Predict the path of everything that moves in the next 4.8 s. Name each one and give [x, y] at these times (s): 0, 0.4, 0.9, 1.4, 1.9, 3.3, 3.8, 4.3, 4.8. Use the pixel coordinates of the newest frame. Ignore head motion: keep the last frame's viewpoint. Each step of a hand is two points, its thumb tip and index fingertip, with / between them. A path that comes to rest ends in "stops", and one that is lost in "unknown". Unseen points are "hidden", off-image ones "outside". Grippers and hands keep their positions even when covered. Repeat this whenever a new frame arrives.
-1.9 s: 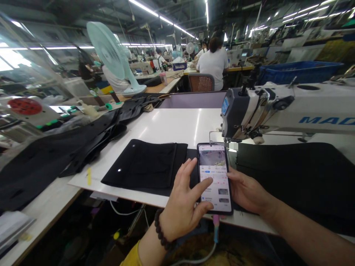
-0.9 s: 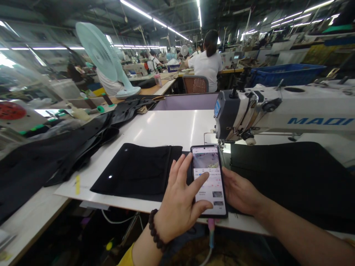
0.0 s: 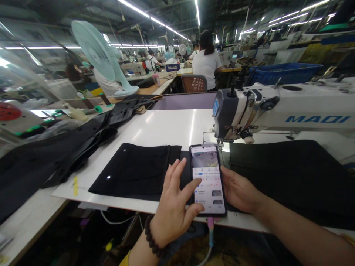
left hand: [202, 202]/[201, 180] [202, 203]/[201, 180] [200, 203]/[199, 180] [218, 213]/[213, 180] [208, 206]/[205, 181] [217, 220]/[213, 187] [224, 222]/[219, 189] [201, 204]/[198, 184] [222, 218]/[218, 188]

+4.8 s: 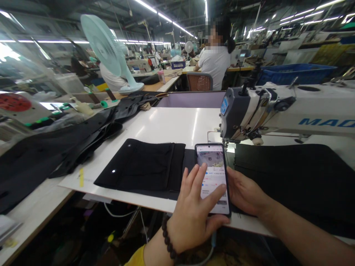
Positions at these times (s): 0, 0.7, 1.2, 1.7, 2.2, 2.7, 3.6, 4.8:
left hand: [227, 218]/[224, 188] [204, 201]/[201, 180] [205, 201]/[201, 180] [216, 215]/[214, 188] [203, 204]/[201, 181] [204, 203]/[202, 182] [219, 215]/[216, 188] [203, 202]/[201, 181]

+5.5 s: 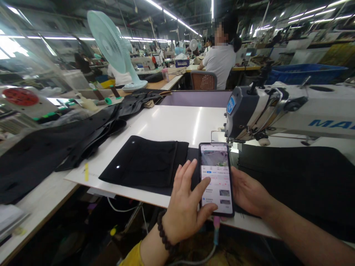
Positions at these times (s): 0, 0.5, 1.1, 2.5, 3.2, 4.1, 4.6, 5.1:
left hand: [213, 202]/[210, 179] [223, 208]/[218, 181] [222, 214]/[218, 186] [202, 196]/[197, 170] unknown

